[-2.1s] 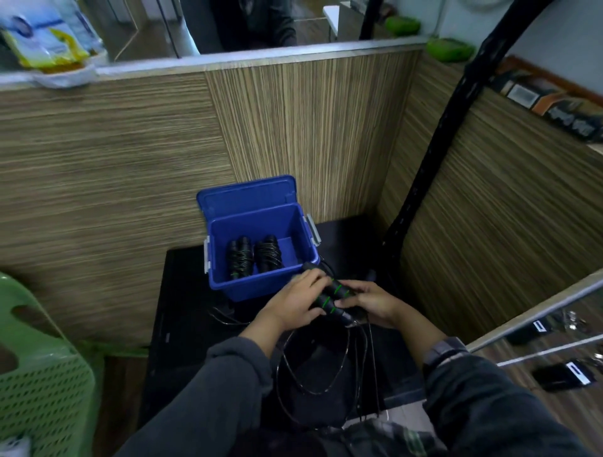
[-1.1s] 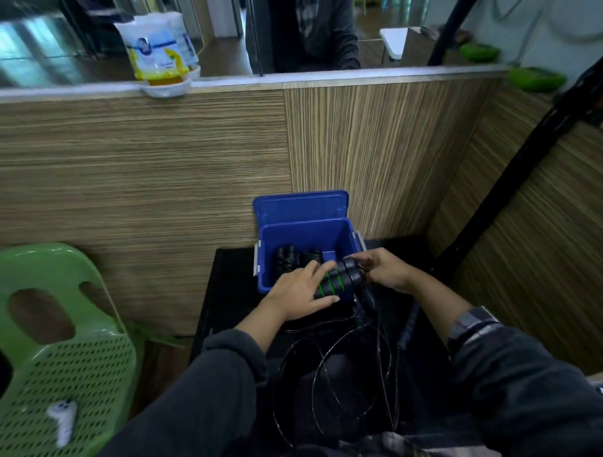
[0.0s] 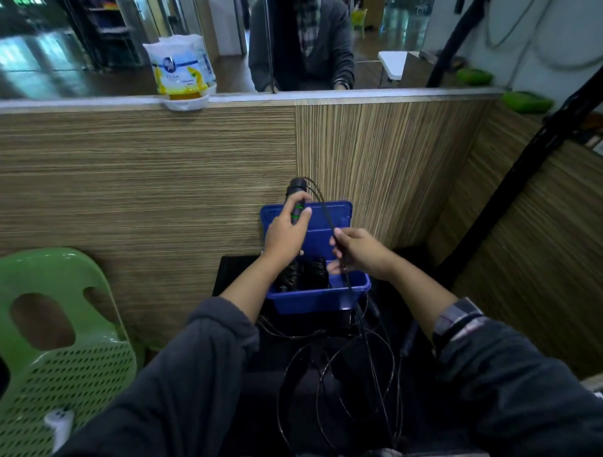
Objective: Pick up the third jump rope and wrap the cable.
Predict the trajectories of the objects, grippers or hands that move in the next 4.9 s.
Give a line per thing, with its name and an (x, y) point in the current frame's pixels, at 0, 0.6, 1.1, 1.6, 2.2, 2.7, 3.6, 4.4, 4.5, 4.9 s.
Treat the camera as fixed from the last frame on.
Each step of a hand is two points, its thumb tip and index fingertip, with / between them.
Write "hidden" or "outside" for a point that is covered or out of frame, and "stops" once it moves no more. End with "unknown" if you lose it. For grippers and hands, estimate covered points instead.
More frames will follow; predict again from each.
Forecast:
jump rope with green-striped black handles: (297, 207) (264, 212) (246, 196) (285, 233) (325, 224) (255, 192) (321, 268) (230, 185) (236, 198) (288, 247)
left hand: (309, 207)/(314, 199) (274, 204)/(274, 193) (262, 196)/(263, 181) (284, 234)/(291, 209) (313, 223)/(316, 202) (244, 190)/(241, 200) (320, 274)/(315, 241) (221, 181)/(218, 191) (229, 196)/(221, 203) (282, 239)/(277, 235)
right hand: (334, 229)/(330, 245) (309, 264)/(321, 279) (317, 239)/(335, 254) (330, 222)/(333, 231) (338, 230)/(336, 238) (287, 253)/(290, 263) (319, 241)/(321, 240) (286, 264)/(289, 279) (277, 270)/(282, 282) (300, 237)/(313, 251)

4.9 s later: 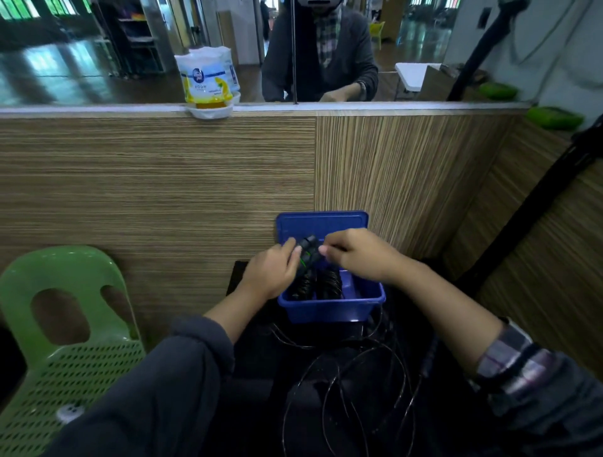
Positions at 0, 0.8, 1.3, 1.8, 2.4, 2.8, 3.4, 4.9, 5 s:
jump rope with green-striped black handles: (305, 256) (331, 235) (266, 197) (302, 245) (332, 265) (308, 211) (259, 209) (292, 209) (291, 215)
left hand: (299, 247)/(294, 243) (319, 235)/(323, 212) (259, 193)/(257, 193) (300, 238)/(293, 229) (334, 274)/(334, 244) (304, 212)/(298, 199) (257, 207)/(234, 194) (292, 211)/(275, 194) (292, 214)/(273, 196)
right hand: (319, 247)/(331, 262) (342, 235)/(342, 251) (313, 266)/(314, 280) (313, 246)/(320, 259) (347, 243)/(335, 244) (323, 234)/(315, 254) (288, 279)/(297, 282) (309, 252)/(315, 258) (313, 257)/(318, 260)

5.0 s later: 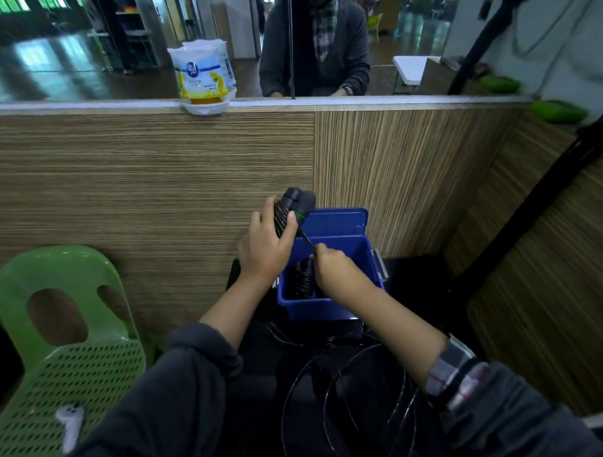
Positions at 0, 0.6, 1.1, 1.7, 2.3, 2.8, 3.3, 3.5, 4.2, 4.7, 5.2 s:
jump rope with green-striped black handles: (290, 213) (301, 264) (325, 286) (325, 288) (328, 287) (330, 277) (322, 254) (321, 240) (329, 240) (327, 251) (331, 261)
left hand: (292, 213)/(271, 194) (300, 259)/(285, 233) (327, 290)/(318, 256) (330, 295)/(318, 264) (324, 286)/(318, 250) (322, 273)/(324, 242) (314, 255)/(321, 239) (316, 237)/(319, 226) (321, 240)/(328, 220) (325, 256)/(333, 229) (337, 269)/(335, 233)
right hand: (313, 256)/(318, 259) (312, 276)/(311, 268) (321, 239)/(339, 256) (330, 245)/(335, 253) (338, 245)/(338, 249) (340, 244)/(354, 263) (337, 242)/(345, 258) (340, 226)/(342, 244) (356, 220)/(344, 230) (352, 220)/(338, 230) (339, 234)/(328, 239)

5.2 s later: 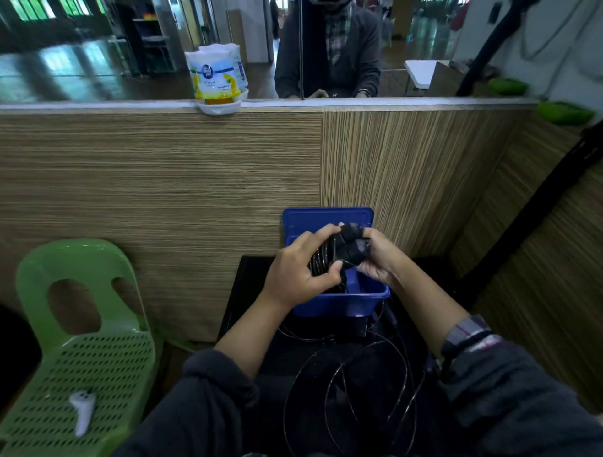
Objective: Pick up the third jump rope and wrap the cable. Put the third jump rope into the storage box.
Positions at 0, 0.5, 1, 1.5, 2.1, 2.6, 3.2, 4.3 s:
jump rope with green-striped black handles: (334, 252) (322, 236) (337, 255) (361, 259) (355, 269) (353, 274) stops
jump rope with dark purple handles: (433, 351) (433, 351) (433, 351) (433, 351) (433, 351) (433, 351) (433, 351) (420, 318)
left hand: (339, 261)/(338, 226) (312, 236)/(309, 226) (338, 245)/(324, 233) (314, 268)/(307, 251) (305, 267)/(294, 249) (304, 270)/(295, 252) (405, 308)/(409, 293) (410, 340)/(395, 316)
right hand: (342, 229)/(331, 233) (336, 222)/(322, 235) (333, 254)/(334, 236) (357, 259)/(368, 242) (352, 266)/(364, 251) (352, 276)/(361, 258) (430, 320)/(438, 313) (434, 352)/(445, 324)

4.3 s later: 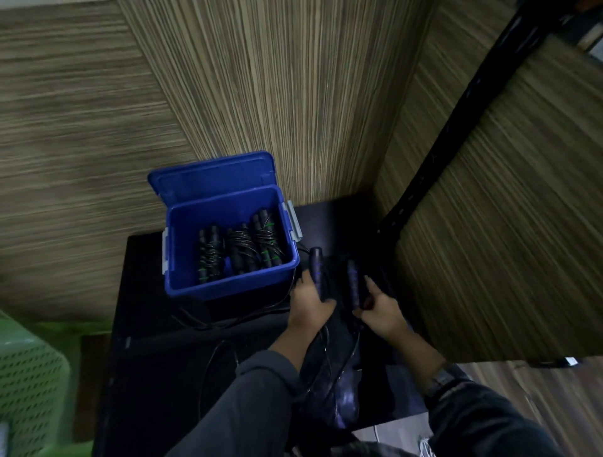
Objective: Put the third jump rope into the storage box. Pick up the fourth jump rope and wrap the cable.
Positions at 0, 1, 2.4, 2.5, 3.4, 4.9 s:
jump rope with dark purple handles: (335, 281) (330, 298) (343, 316) (348, 319) (347, 323) (179, 222)
left hand: (330, 301)/(314, 276) (319, 326)/(302, 293) (297, 313)/(317, 288) (306, 317)/(328, 294) (339, 330)/(340, 294) (193, 247)/(172, 211)
right hand: (355, 310)/(366, 274) (354, 328)/(365, 308) (356, 352)/(367, 305) (361, 355)/(367, 307) (371, 339)/(373, 301) (258, 209)/(237, 197)

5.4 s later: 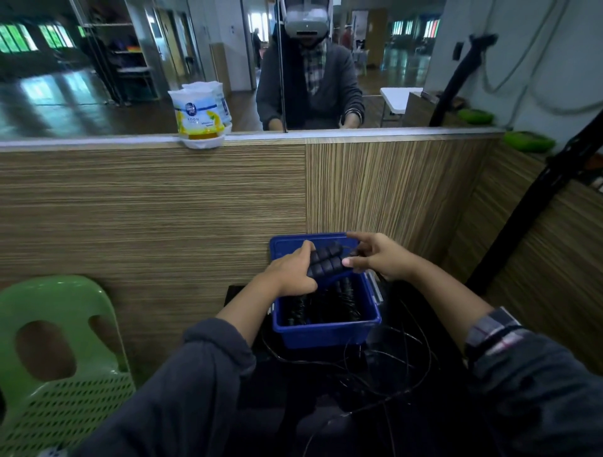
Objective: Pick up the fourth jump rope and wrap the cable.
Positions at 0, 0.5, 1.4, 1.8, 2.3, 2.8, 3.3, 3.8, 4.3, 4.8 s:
jump rope with dark purple handles: (325, 262) (330, 261) (276, 212) (258, 224) (245, 234) (331, 290) (298, 213) (235, 218) (310, 294) (284, 222)
left hand: (315, 284)/(312, 259) (335, 276)/(329, 237) (285, 207)/(291, 198) (266, 217)/(269, 211) (263, 243)/(267, 230) (327, 297)/(328, 247) (283, 210)/(287, 202) (226, 215)/(220, 219) (300, 287)/(302, 266) (270, 218)/(272, 204)
right hand: (345, 262)/(346, 233) (349, 259)/(343, 238) (317, 257)/(318, 277) (321, 282)/(331, 299) (330, 270)/(330, 273) (333, 238)/(336, 248) (311, 257)/(301, 266) (278, 293)/(286, 306) (320, 251)/(323, 261) (315, 276)/(323, 281)

